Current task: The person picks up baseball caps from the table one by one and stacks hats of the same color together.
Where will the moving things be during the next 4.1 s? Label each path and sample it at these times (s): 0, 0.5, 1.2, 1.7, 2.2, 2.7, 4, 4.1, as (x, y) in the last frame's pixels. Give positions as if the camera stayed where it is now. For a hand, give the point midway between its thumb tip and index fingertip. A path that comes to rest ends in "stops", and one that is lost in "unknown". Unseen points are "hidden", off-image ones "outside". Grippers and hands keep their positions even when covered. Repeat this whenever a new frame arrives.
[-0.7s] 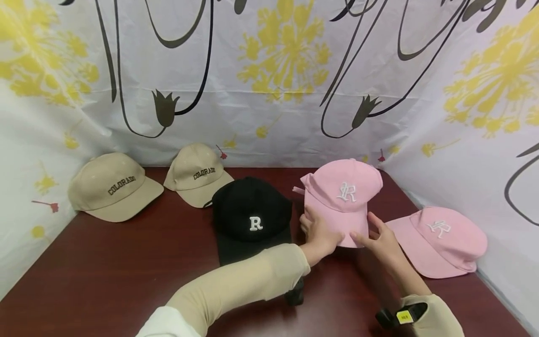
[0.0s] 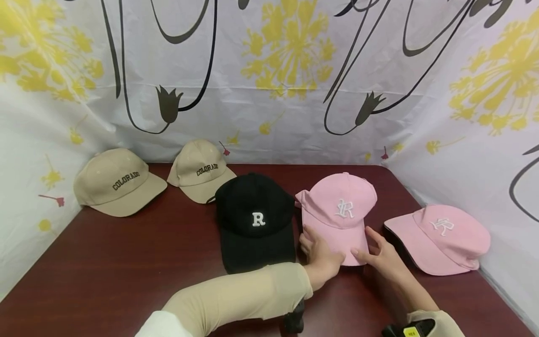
left hand: (329, 239) (334, 248) (333, 252) (332, 248) (334, 238) (350, 237) (401, 230) (399, 228)
right hand: (365, 238) (365, 241) (361, 246) (364, 246) (376, 243) (400, 243) (445, 256) (447, 255)

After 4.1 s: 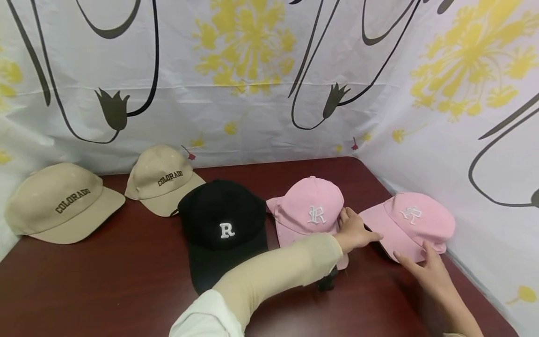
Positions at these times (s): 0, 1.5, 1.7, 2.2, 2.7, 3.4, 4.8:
pink baseball cap: (410, 225) (409, 227) (409, 228) (406, 231) (407, 229) (410, 224) (347, 193)
left hand: (371, 221) (382, 229) (384, 232) (383, 237) (386, 237) (385, 233) (324, 213)
right hand: (417, 244) (423, 242) (421, 243) (432, 246) unknown

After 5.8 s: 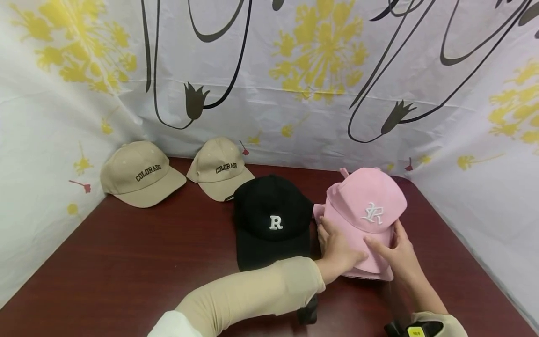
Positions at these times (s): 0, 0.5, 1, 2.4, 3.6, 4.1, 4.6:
pink baseball cap: (365, 215) (359, 222) (357, 225) stops
left hand: (348, 235) (346, 243) (346, 247) (348, 244) (328, 222) (285, 208) (247, 201)
right hand: (386, 223) (384, 230) (382, 235) (390, 235) (367, 219) (326, 207) (295, 197)

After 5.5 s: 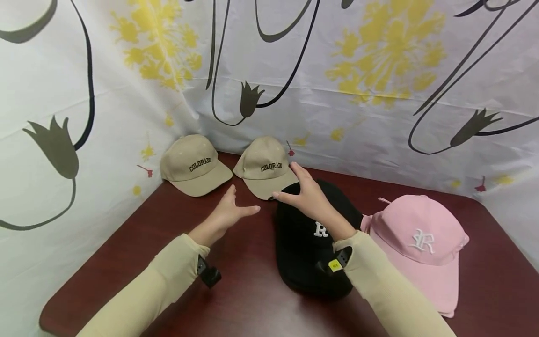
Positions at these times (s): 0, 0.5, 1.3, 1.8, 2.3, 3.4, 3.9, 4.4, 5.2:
beige Colorado baseball cap: (265, 167) (265, 167) (265, 167) (263, 166) (258, 167) (253, 166) (244, 157) (234, 161) (230, 182)
left hand: (250, 195) (237, 191) (246, 187) (251, 182) (252, 181) (248, 177) (236, 167) (223, 170) (218, 187)
right hand: (288, 178) (260, 172) (271, 168) (278, 179) (278, 179) (283, 172) (269, 167) (254, 175) (252, 196)

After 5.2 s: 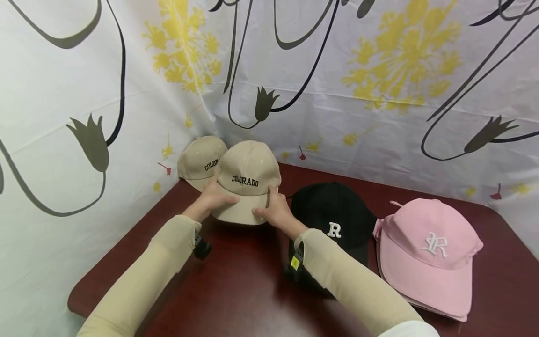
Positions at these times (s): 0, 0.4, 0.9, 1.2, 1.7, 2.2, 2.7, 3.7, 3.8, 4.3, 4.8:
beige Colorado baseball cap: (246, 181) (246, 194) (246, 207) (246, 210) (246, 213) (248, 213) (243, 218) stops
left hand: (233, 186) (233, 197) (233, 211) (234, 215) (235, 219) (235, 220) (225, 209) (211, 187) (210, 186) (209, 185) (205, 183)
right hand: (266, 195) (265, 210) (267, 222) (267, 227) (267, 231) (267, 233) (279, 206) (241, 165) (237, 163) (216, 157) (213, 161)

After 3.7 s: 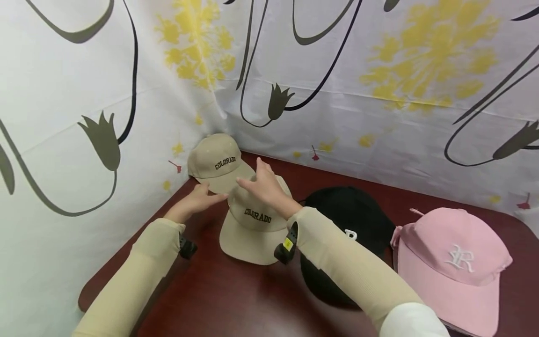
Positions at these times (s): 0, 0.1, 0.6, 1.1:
right hand: (253, 166) (249, 164) (228, 156) (224, 161)

